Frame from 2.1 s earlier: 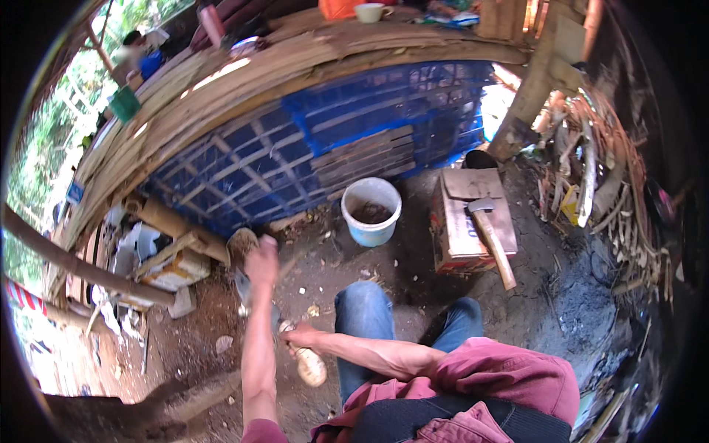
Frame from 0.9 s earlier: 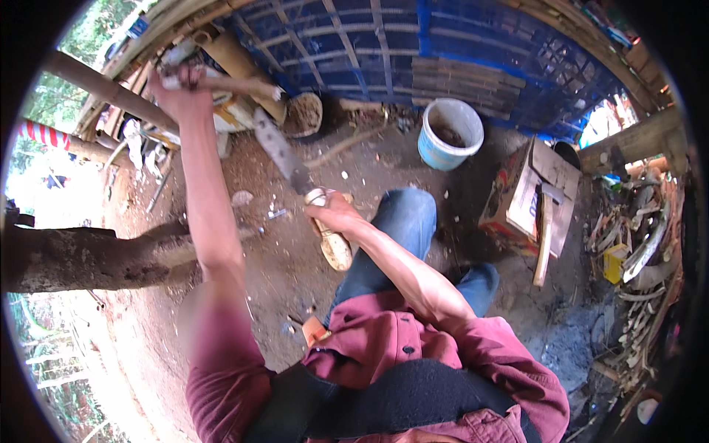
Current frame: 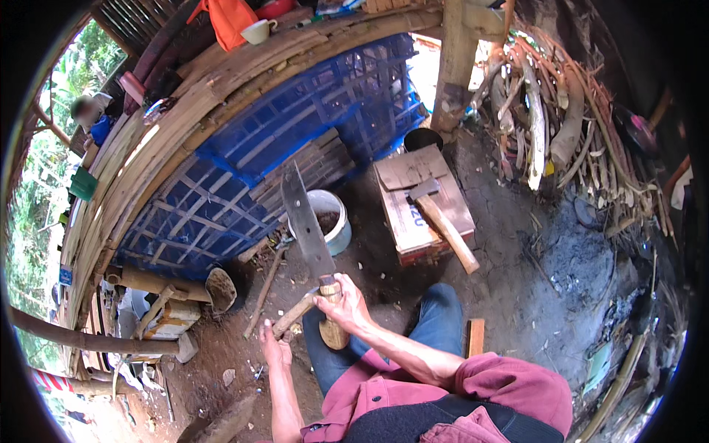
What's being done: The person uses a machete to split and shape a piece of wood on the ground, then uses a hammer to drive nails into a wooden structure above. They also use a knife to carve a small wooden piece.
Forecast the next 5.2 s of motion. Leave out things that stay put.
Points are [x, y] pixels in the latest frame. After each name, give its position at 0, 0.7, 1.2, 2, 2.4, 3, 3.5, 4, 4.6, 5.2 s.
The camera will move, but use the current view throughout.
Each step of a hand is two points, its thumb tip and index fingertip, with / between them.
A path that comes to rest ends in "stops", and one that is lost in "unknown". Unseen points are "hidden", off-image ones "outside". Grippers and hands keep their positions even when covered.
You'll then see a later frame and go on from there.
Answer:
machete with wooden handle: [315, 253] [322, 266] [309, 288] [328, 300] [325, 302] [320, 310] [317, 318] [327, 318] [332, 324] [332, 324]
short wooden stick: [292, 315] [275, 304] [294, 315] [297, 317] [290, 321] [288, 318] [282, 319] [261, 312] [368, 146] [374, 37]
left hand: [263, 320]/[273, 323] [274, 318]/[262, 316] [295, 324]/[285, 324] [296, 329]/[287, 327] [293, 331]/[281, 324] [280, 314]/[280, 316] [288, 324]/[282, 326] [256, 327]/[257, 332] [340, 159]/[337, 154] [348, 44]/[329, 25]
right hand: [317, 300]/[329, 276] [349, 294]/[348, 277] [323, 309]/[328, 297] [333, 312]/[337, 299] [327, 306]/[336, 302] [334, 320]/[335, 306] [332, 325]/[334, 317] [340, 319]/[337, 312] [370, 141]/[366, 140] [392, 33]/[397, 35]

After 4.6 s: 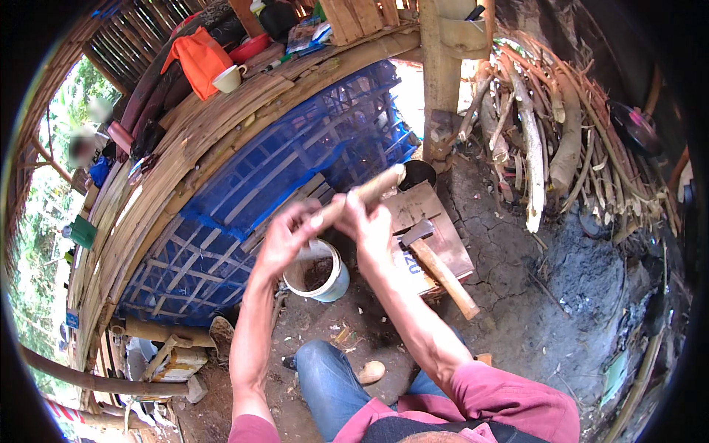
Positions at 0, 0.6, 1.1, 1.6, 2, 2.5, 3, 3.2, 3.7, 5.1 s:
short wooden stick: [352, 200] [354, 70] [355, 65] [357, 63] [358, 64] [360, 63] [361, 62] [361, 62] [364, 57] [370, 58]
left hand: [321, 220]/[320, 211] [325, 81]/[304, 62] [336, 78]/[313, 55] [341, 77]/[315, 56] [342, 74]/[312, 56] [343, 71]/[316, 56] [345, 68]/[317, 55] [342, 69]/[318, 56] [351, 69]/[331, 57] [350, 61]/[328, 52]
right hand: [352, 197]/[352, 191] [374, 61]/[380, 62] [363, 55]/[363, 60] [366, 52]/[364, 62] [368, 52]/[368, 62] [366, 58]/[366, 63] [369, 53]/[368, 61] [367, 53]/[369, 61] [366, 51]/[366, 59] [389, 52]/[398, 53]

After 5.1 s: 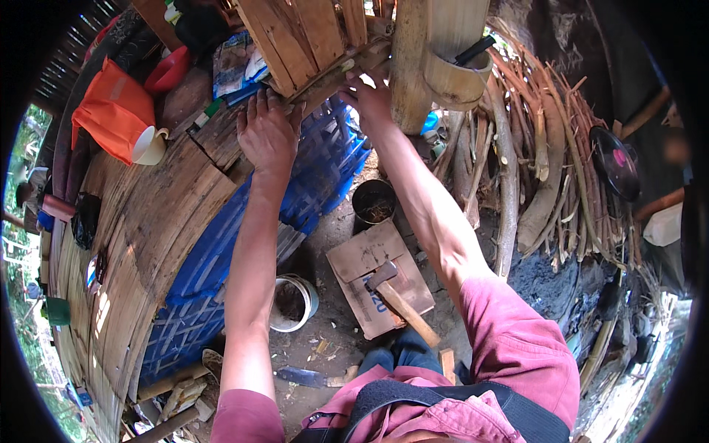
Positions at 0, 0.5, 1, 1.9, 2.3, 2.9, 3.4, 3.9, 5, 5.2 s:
short wooden stick: [323, 84] [329, 82] [326, 79] [326, 79] [327, 80] [326, 85] [318, 88] [334, 100] [315, 135] [336, 126]
left hand: [300, 103]/[269, 92] [302, 110]/[273, 95] [350, 253]/[330, 222] [225, 197]/[194, 172] [222, 155]/[203, 135] [226, 157]/[213, 134] [221, 155]/[211, 130] [225, 154]/[214, 132] [278, 156]/[275, 152] [305, 144]/[296, 140]
right hand: [348, 76]/[359, 68] [362, 136]/[366, 121] [366, 194]/[366, 184] [367, 92]/[368, 84] [364, 59]/[363, 55] [363, 58]/[365, 57] [357, 58]/[356, 58] [389, 76]/[386, 71] [352, 138]/[359, 109] [353, 114]/[347, 108]

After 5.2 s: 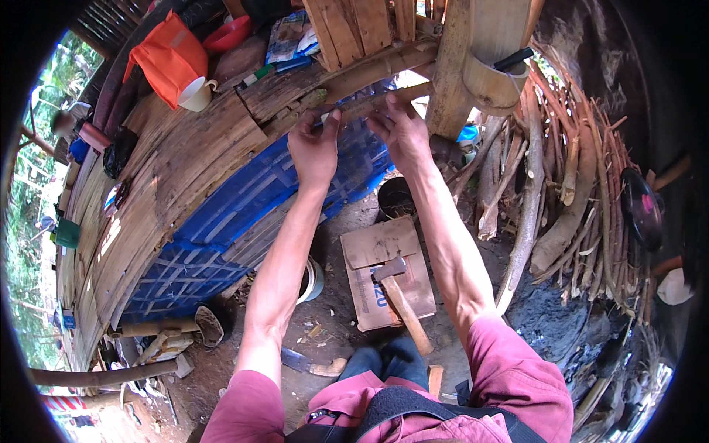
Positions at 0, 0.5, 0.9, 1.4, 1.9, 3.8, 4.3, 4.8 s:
short wooden stick: [371, 105] [356, 79] [361, 76] [360, 73] [358, 70] hidden hidden hidden
left hand: [340, 115]/[333, 112] [325, 100]/[301, 65] [336, 90]/[306, 72] [333, 88]/[306, 72] [329, 86]/[305, 69] [298, 273]/[299, 263] [308, 275]/[305, 275] [311, 273]/[305, 270]
right hand: [389, 98]/[386, 94] [375, 69]/[377, 66] [365, 66]/[359, 75] [380, 64]/[375, 73] [372, 63]/[371, 75] unknown

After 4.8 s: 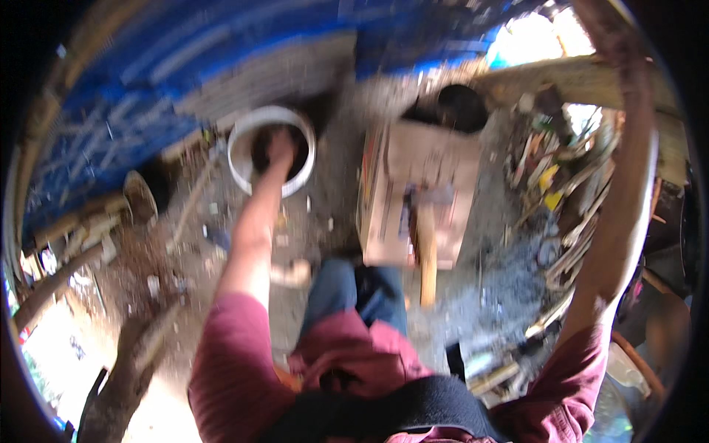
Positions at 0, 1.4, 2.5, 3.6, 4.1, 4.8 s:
axe with wooden handle: [427, 241] [427, 241] [427, 241] [427, 241] [420, 238] [412, 233]

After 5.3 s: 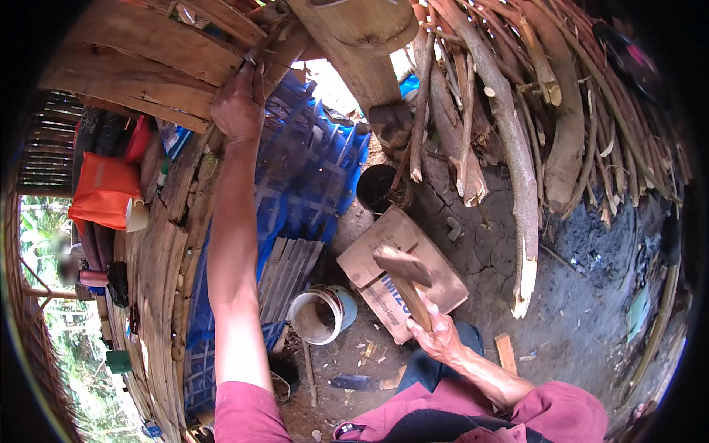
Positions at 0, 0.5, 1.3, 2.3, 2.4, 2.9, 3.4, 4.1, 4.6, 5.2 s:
short wooden stick: [255, 61] [255, 67] [244, 71] [250, 68] [249, 70] [238, 71] [248, 62] [248, 66] stops
axe with wooden handle: [412, 297] [338, 103] [319, 94] [360, 84] [312, 94] [374, 112] [339, 119] [346, 125] [323, 106] [314, 106]
left hand: [257, 68]/[251, 65] [263, 73]/[257, 65] [265, 79]/[261, 68] [268, 73]/[264, 67] [266, 73]/[262, 70] [234, 83]/[228, 59] [267, 68]/[260, 62] [264, 77]/[269, 67] [261, 80]/[258, 72] [259, 77]/[256, 67]
right hand: [410, 325]/[417, 291] [340, 160]/[363, 99] [321, 144]/[340, 89] [324, 126]/[348, 71] [319, 136]/[329, 90] [358, 162]/[391, 109] [343, 173]/[363, 118] [339, 173]/[364, 121] [325, 148]/[346, 101] [315, 139]/[335, 96]

